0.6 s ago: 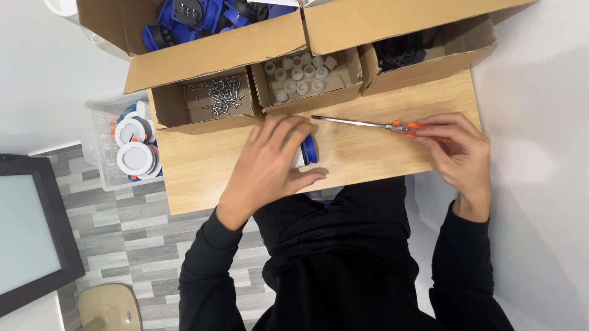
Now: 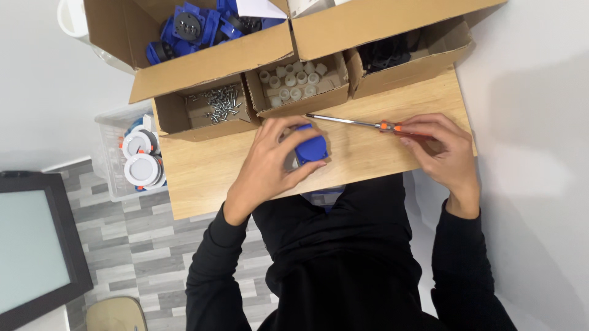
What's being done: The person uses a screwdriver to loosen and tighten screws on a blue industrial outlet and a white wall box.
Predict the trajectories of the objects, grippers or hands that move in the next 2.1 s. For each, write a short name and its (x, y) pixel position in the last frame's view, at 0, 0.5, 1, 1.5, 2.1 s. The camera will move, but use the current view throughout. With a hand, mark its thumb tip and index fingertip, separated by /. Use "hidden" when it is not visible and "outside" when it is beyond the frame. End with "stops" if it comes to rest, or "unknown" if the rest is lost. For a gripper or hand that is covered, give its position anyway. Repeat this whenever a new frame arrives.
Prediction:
blue industrial outlet: (311, 146) (317, 165) (314, 180) (210, 188) (177, 245)
black rubber gasket: hidden (317, 164) (320, 182) (394, 76) hidden
left hand: (323, 165)/(320, 133) (294, 164)/(316, 141) (301, 190)/(312, 161) (176, 203)/(193, 166) (115, 247)/(167, 229)
right hand: (399, 135)/(400, 127) (347, 163)/(342, 152) (338, 177)/(335, 175) (429, 88)/(421, 90) (373, 113)/(375, 103)

